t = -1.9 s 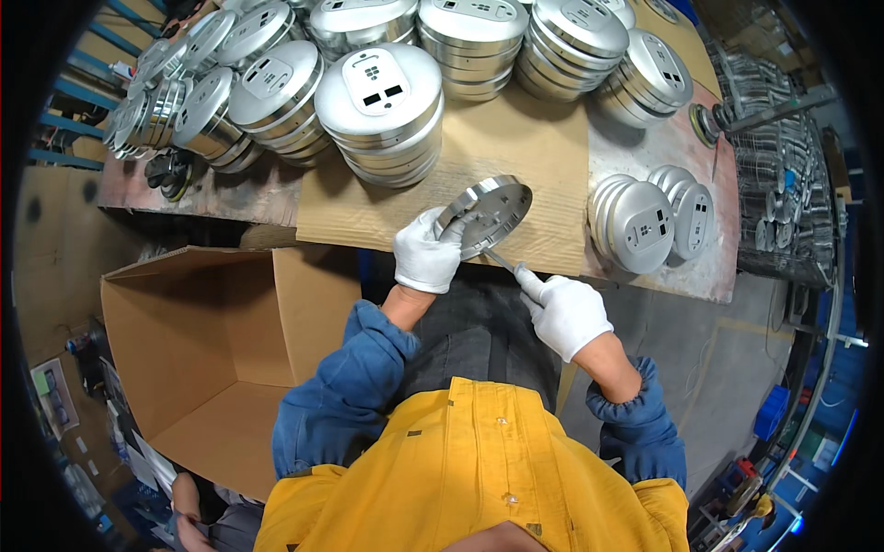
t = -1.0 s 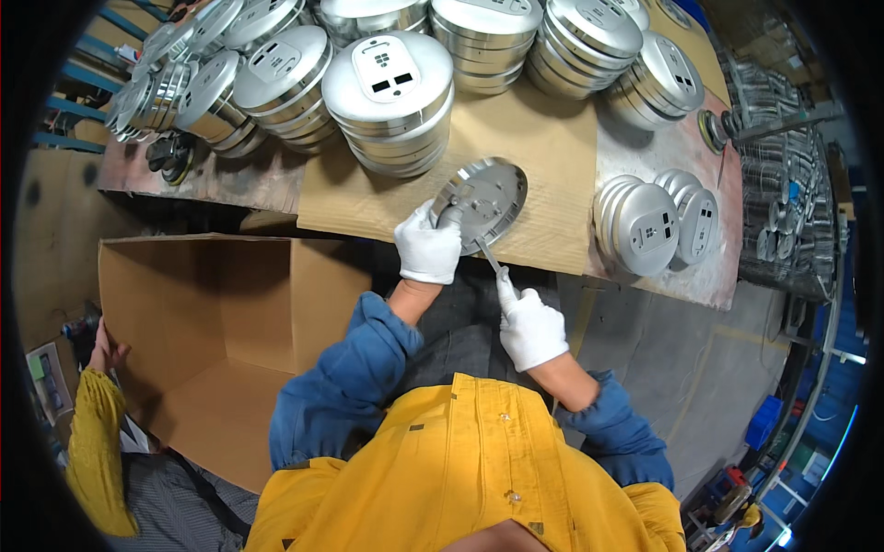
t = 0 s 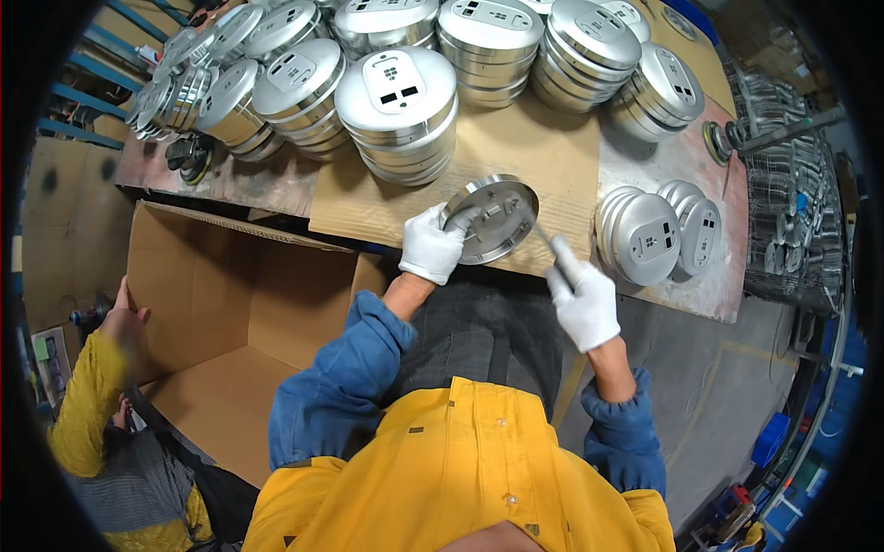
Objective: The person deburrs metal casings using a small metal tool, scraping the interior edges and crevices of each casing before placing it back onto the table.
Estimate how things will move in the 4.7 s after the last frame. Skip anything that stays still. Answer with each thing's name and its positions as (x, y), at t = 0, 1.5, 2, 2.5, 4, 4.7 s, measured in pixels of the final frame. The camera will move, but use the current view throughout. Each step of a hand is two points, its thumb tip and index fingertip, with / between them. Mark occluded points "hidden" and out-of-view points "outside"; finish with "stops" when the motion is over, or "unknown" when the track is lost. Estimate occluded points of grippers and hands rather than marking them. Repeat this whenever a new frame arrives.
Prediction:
round silver metal casing: (490, 219) (503, 212) (495, 218) (516, 225) (509, 230) (500, 210)
small metal deburring file: (552, 251) (525, 277) (525, 277) (527, 275) (521, 273) (528, 267)
left hand: (475, 210)/(470, 204) (484, 214)/(475, 212) (479, 213)/(472, 205) (496, 226)/(488, 218) (490, 235)/(481, 227) (482, 210)/(470, 205)
right hand: (550, 274)/(556, 241) (529, 309)/(531, 273) (540, 309)/(537, 276) (544, 304)/(542, 282) (541, 300)/(535, 279) (532, 302)/(533, 268)

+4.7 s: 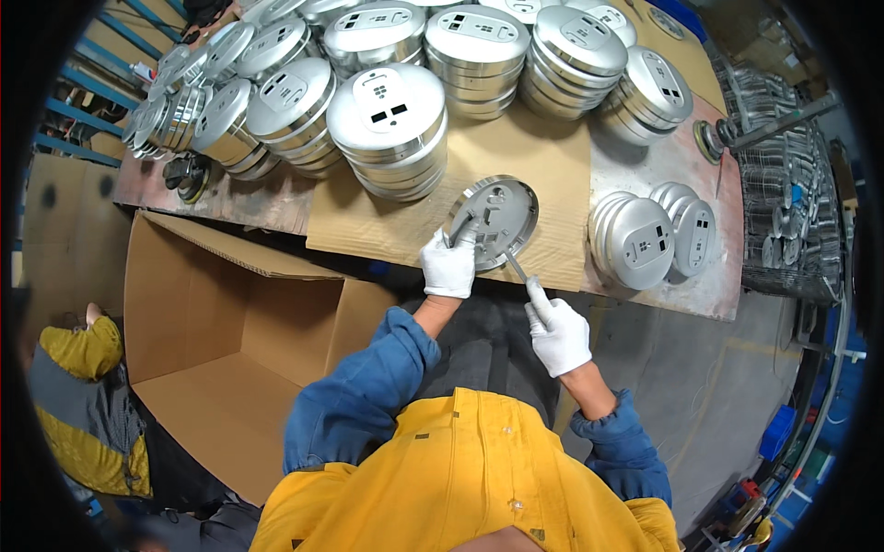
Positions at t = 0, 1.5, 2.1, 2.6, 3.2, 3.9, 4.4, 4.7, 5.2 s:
round silver metal casing: (493, 222) (493, 233) (488, 232) (489, 232) (528, 261) (539, 260) (507, 230) (533, 220) outside
small metal deburring file: (524, 277) (506, 281) (506, 289) (498, 286) (593, 278) (602, 264) (580, 271) (583, 260) (567, 238)
left hand: (476, 223)/(463, 218) (471, 233)/(460, 232) (462, 229)/(451, 236) (463, 229)/(452, 239) (459, 230)/(494, 247) (519, 290)/(525, 263) (487, 248)/(510, 228) (499, 224)/(526, 205) (490, 12)/outside
right hand: (529, 312)/(528, 278) (526, 314)/(518, 285) (524, 319)/(515, 289) (520, 324)/(507, 286) (566, 294)/(602, 263) (578, 285)/(584, 269) (569, 277)/(578, 258) (570, 267)/(581, 247) (554, 254)/(573, 236)

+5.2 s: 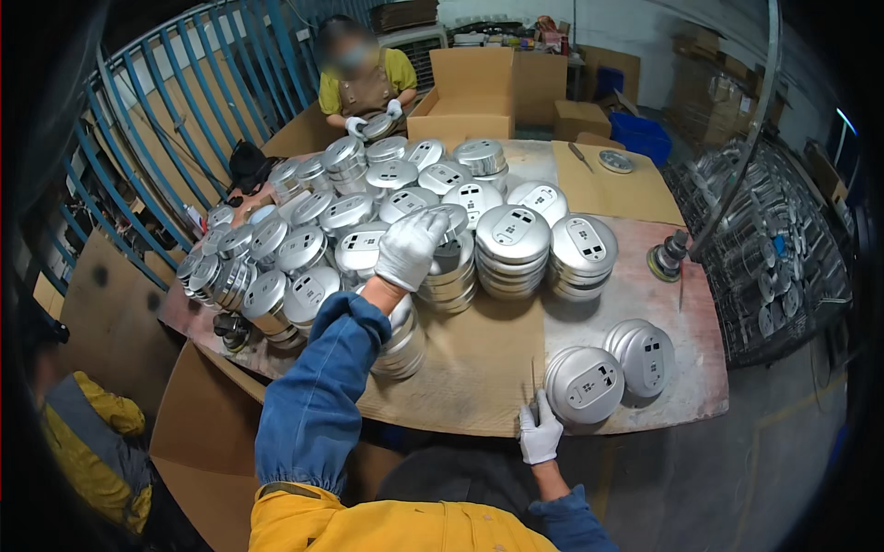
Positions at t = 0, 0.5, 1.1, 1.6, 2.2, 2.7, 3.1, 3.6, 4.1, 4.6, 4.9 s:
round silver metal casing: (439, 225) (440, 240) stops
round silver metal casing: (588, 385) (588, 385) (588, 385) (569, 389) (467, 393) (470, 389) (469, 392) (478, 398) (482, 401) (468, 394) (472, 398)
small metal deburring file: (535, 395) (530, 396) (621, 426) (610, 432) (546, 427) (540, 409) (510, 433) (493, 432) stops
left hand: (435, 238)/(444, 218) (456, 275)/(457, 240) (558, 357)/(548, 328) (535, 372)/(534, 351) (448, 390)/(453, 389) (450, 388)/(449, 384) (456, 399)/(453, 393) (466, 409)/(455, 403) (467, 412)/(459, 407) (457, 402)/(451, 399) (461, 407)/(453, 402)
right hand: (524, 409)/(540, 392) (519, 412)/(537, 393) (602, 419)/(606, 425) (576, 426)/(585, 434) (548, 432)/(550, 422) (543, 416)/(545, 403) (518, 452)/(522, 429) (508, 453)/(507, 438) (512, 450)/(508, 436) (509, 462)/(504, 438) (509, 454)/(506, 439)

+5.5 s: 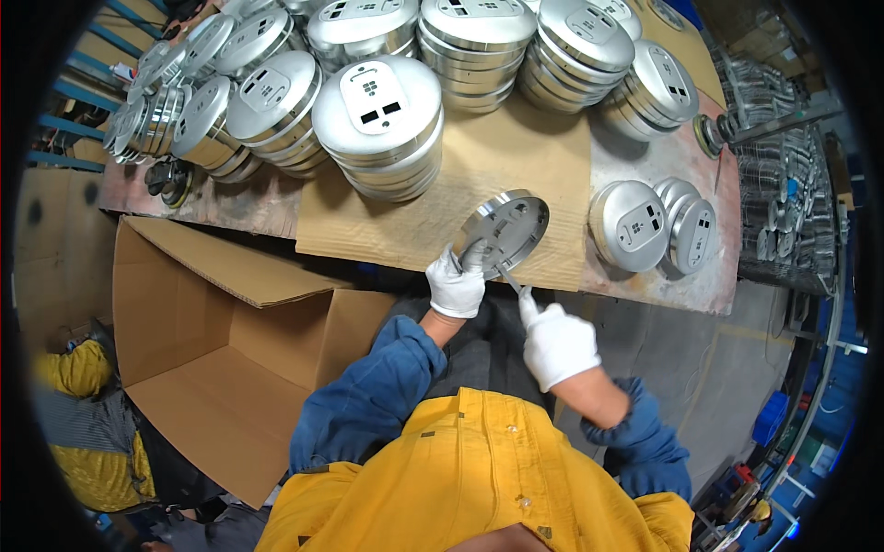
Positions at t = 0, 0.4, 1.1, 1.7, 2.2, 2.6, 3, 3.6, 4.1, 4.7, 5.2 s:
round silver metal casing: (501, 235) (503, 236) (507, 241) (499, 233) (505, 237) (506, 240) (507, 234) (517, 236) (488, 209) (515, 201) (530, 205)
small metal deburring file: (515, 286) (521, 288) (515, 279) (515, 296) (519, 288) (520, 283) (514, 290) (587, 243) (585, 241) (588, 260) (578, 261)
left hand: (482, 243)/(468, 239) (482, 245)/(465, 236) (492, 251)/(477, 241) (482, 242)/(465, 230) (483, 245)/(467, 238) (486, 247)/(472, 246) (485, 242)/(475, 237) (486, 242)/(486, 238) (473, 205)/(462, 217) (501, 197)/(497, 194) (512, 207)/(506, 200)
right hand: (539, 326)/(531, 291) (543, 322)/(534, 295) (548, 310)/(540, 295) (536, 334)/(524, 296) (550, 321)/(534, 293) (553, 315)/(537, 284) (535, 335)/(526, 293) (552, 259)/(588, 230) (574, 257)/(598, 220) (579, 264)/(591, 229) (569, 271)/(583, 237)

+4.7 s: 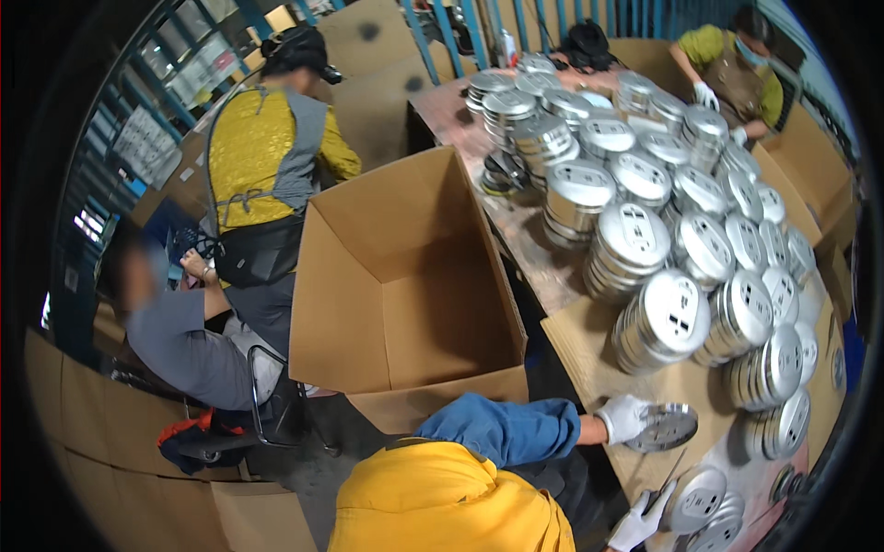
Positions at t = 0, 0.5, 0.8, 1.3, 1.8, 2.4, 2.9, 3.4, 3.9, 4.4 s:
small metal deburring file: (655, 497) (654, 490) (640, 509) (627, 485) (623, 474) (627, 463) (614, 466) (625, 467) (622, 470) (627, 463)
left hand: (658, 417)/(655, 413) (655, 428)/(654, 421) (656, 431)/(653, 426) (649, 424)/(648, 415) (645, 420)/(645, 413) (640, 430)/(637, 423) (635, 417)/(627, 415) (636, 420)/(632, 416) stops
right hand: (648, 495)/(674, 481) (645, 491)/(670, 479) (630, 507)/(657, 496) (611, 508)/(632, 490) (614, 495)/(626, 483) (624, 492)/(629, 479) (593, 499)/(617, 475) (615, 500)/(629, 477) (609, 496)/(625, 476) (626, 493)/(631, 473)

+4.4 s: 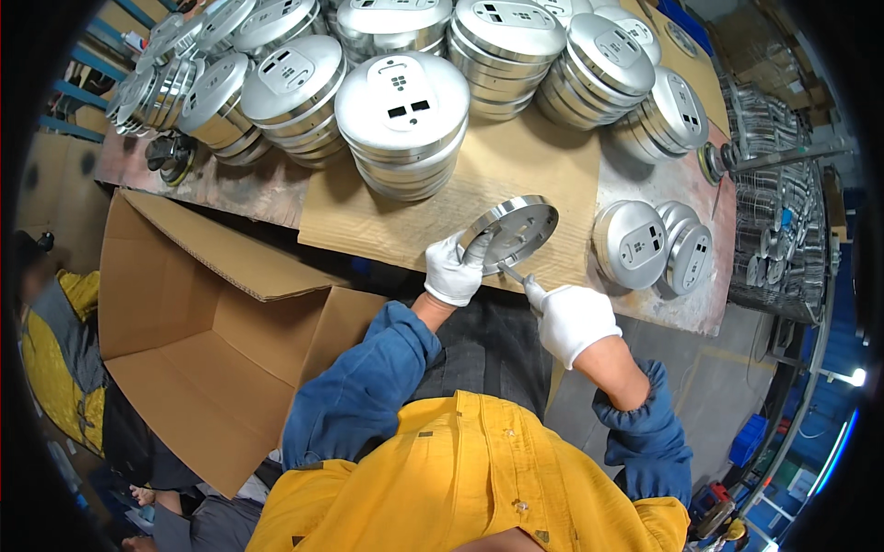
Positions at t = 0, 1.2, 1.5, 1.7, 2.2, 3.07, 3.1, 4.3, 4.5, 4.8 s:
round silver metal casing: (510, 235) (514, 250) (502, 226) (504, 231) (509, 238) (495, 227) (494, 228) (490, 228) stops
small metal deburring file: (519, 277) (581, 239) (588, 262) (533, 281) (515, 287) (504, 286) (506, 286) (498, 289) (517, 286) (571, 278)
left hand: (490, 234)/(484, 231) (489, 236)/(482, 229) (488, 218)/(478, 217) (491, 226)/(480, 223) (489, 238)/(480, 231) (475, 221)/(468, 223) (477, 222)/(470, 223) (468, 226)/(460, 221) stops
right hand: (549, 306)/(534, 281) (551, 256)/(578, 228) (571, 270)/(594, 240) (543, 315)/(551, 276) (529, 318)/(531, 295) (512, 330)/(513, 291) (514, 327)/(515, 290) (513, 332)/(508, 294) (520, 321)/(520, 289) (544, 298)/(561, 278)

